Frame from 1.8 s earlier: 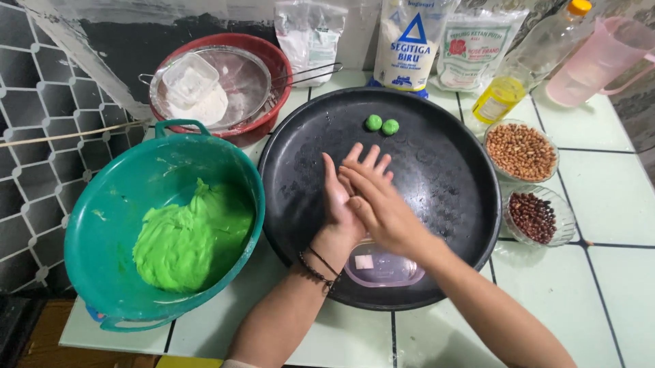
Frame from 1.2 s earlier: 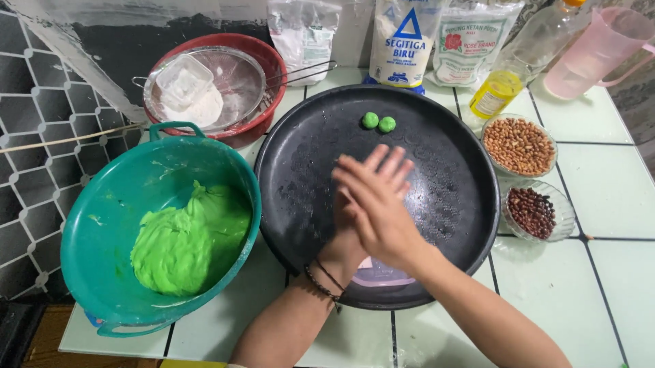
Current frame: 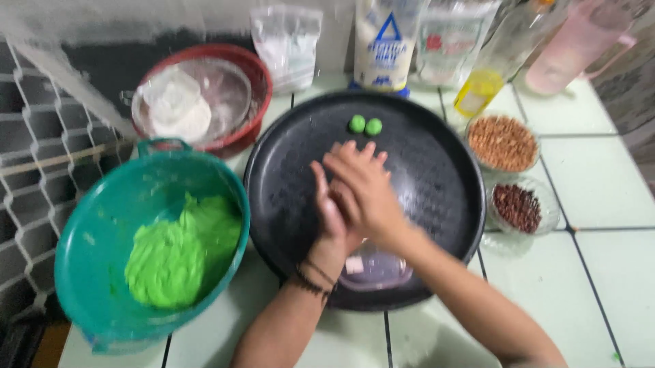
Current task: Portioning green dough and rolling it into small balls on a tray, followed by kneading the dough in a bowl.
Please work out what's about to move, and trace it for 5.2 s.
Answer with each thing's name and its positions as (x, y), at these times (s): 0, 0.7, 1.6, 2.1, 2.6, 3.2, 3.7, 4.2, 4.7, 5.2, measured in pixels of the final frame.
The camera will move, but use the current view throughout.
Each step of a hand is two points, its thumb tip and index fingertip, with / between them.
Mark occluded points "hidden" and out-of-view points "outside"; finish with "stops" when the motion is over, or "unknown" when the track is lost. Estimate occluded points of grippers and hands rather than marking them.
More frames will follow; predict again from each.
left hand: (316, 164)/(359, 142) (322, 162)/(363, 141) (308, 158)/(363, 137) (317, 175)/(375, 157) (304, 168)/(352, 149) (318, 168)/(367, 149) (344, 180)/(373, 164) (307, 168)/(349, 148) (308, 168)/(353, 140) (298, 160)/(348, 137)
right hand: (340, 185)/(325, 159) (339, 208)/(325, 172) (335, 209)/(328, 167) (334, 224)/(325, 189) (330, 219)/(321, 184) (319, 230)/(306, 191) (337, 191)/(331, 163) (320, 218)/(305, 187) (321, 200)/(310, 164) (311, 234)/(299, 193)

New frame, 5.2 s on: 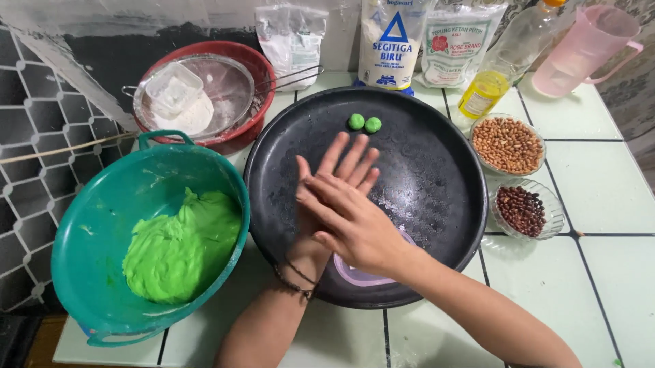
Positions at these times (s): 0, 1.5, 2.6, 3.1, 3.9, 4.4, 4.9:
left hand: (300, 158)/(352, 136) (313, 163)/(360, 147) (322, 172)/(363, 162) (313, 166)/(361, 149) (302, 149)/(352, 128) (310, 161)/(356, 145) (311, 159)/(351, 143)
right hand: (313, 233)/(301, 191) (338, 207)/(331, 174) (337, 193)/(333, 163) (323, 214)/(312, 180) (323, 205)/(314, 173) (336, 204)/(326, 173) (327, 198)/(317, 176)

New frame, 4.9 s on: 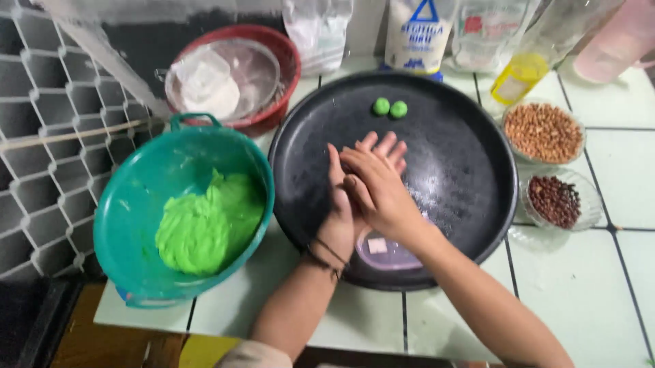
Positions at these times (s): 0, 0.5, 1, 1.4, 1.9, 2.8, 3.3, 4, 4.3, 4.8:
left hand: (332, 147)/(372, 132) (344, 145)/(380, 129) (346, 163)/(390, 141) (335, 152)/(378, 136) (350, 142)/(379, 122) (333, 139)/(374, 122) (347, 125)/(393, 114) (341, 159)/(392, 136) (356, 157)/(406, 139) (369, 120)/(406, 110)
right hand: (348, 186)/(338, 163) (361, 184)/(351, 153) (347, 201)/(337, 161) (347, 208)/(336, 174) (338, 159)/(332, 129) (341, 183)/(331, 148) (353, 157)/(351, 124) (359, 170)/(356, 132) (366, 146)/(360, 123) (357, 148)/(350, 120)

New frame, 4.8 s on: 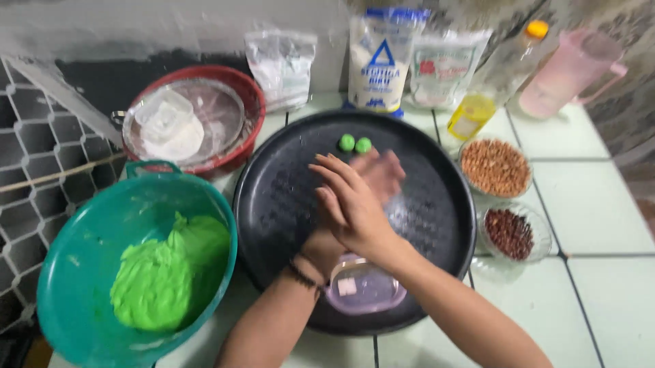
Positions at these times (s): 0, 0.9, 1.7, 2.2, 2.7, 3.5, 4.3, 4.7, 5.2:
small green dough ball: hidden hidden hidden hidden (327, 230) (328, 247) (340, 255) (336, 245) (337, 241)
left hand: (335, 158)/(371, 148) (318, 182)/(358, 170) (290, 170)/(331, 154) (292, 180)/(329, 161) (291, 190)/(339, 168) (295, 196)/(347, 174) (318, 197)/(377, 189) (299, 194)/(350, 175) (291, 204)/(330, 168)
right hand: (321, 194)/(314, 166) (313, 226)/(303, 194) (305, 220)/(298, 187) (304, 222)/(297, 183) (356, 218)/(345, 167) (341, 302)/(335, 242) (358, 313)/(347, 261) (375, 283)/(380, 235) (354, 284)/(380, 225)

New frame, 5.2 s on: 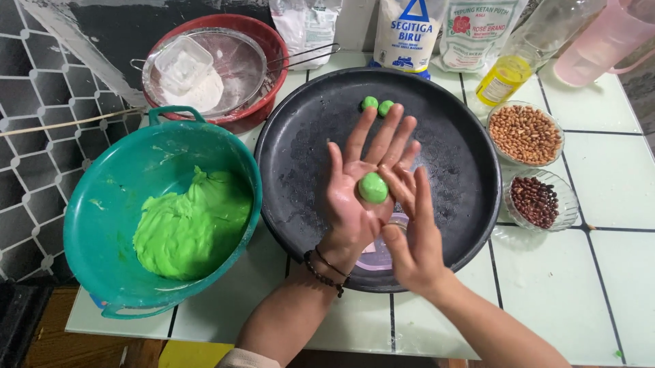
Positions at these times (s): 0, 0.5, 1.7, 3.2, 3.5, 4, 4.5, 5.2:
small green dough ball: (372, 188) (374, 198) (372, 191) (374, 183) (379, 192) (399, 168) (396, 159) (382, 169)
left hand: (327, 146)/(371, 110) (352, 137)/(409, 124) (340, 133)/(388, 114) (344, 124)/(373, 126) (352, 122)/(372, 121) (389, 189)/(385, 149) (404, 198)/(388, 141) (394, 184)/(392, 154)
right hand: (391, 228)/(423, 169) (406, 226)/(407, 165) (373, 209)/(383, 161) (386, 195)/(378, 164) (383, 198)/(377, 174) (408, 167)/(397, 149) (404, 159)/(388, 146) (405, 160)/(387, 142)

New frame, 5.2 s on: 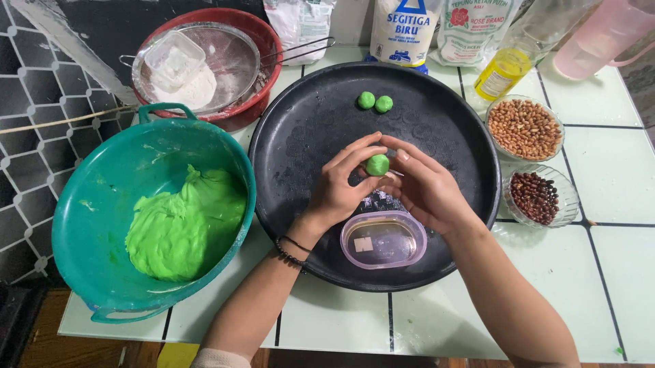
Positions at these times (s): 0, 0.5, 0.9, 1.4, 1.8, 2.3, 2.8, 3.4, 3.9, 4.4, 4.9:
small green dough ball: (378, 165) (351, 174) (353, 176) (356, 178) (364, 183) (364, 189) hidden hidden hidden hidden (358, 180)
left hand: (390, 180)/(387, 149) (321, 135)/(361, 126) (317, 132)/(363, 115) (327, 132)/(375, 115) (335, 133)/(384, 117) (338, 131)/(387, 115) (370, 136)/(422, 127) (329, 129)/(384, 114) (347, 144)/(390, 130) (327, 140)/(376, 118) (300, 139)/(350, 114)
right hand: (401, 155)/(383, 136) (362, 184)/(356, 147) (346, 217)/(346, 169) (361, 218)/(363, 170) (363, 207)/(364, 165) (366, 203)/(365, 164) (345, 201)/(342, 150) (342, 188)/(341, 145) (349, 176)/(348, 133) (325, 201)/(317, 161) (337, 190)/(350, 140)

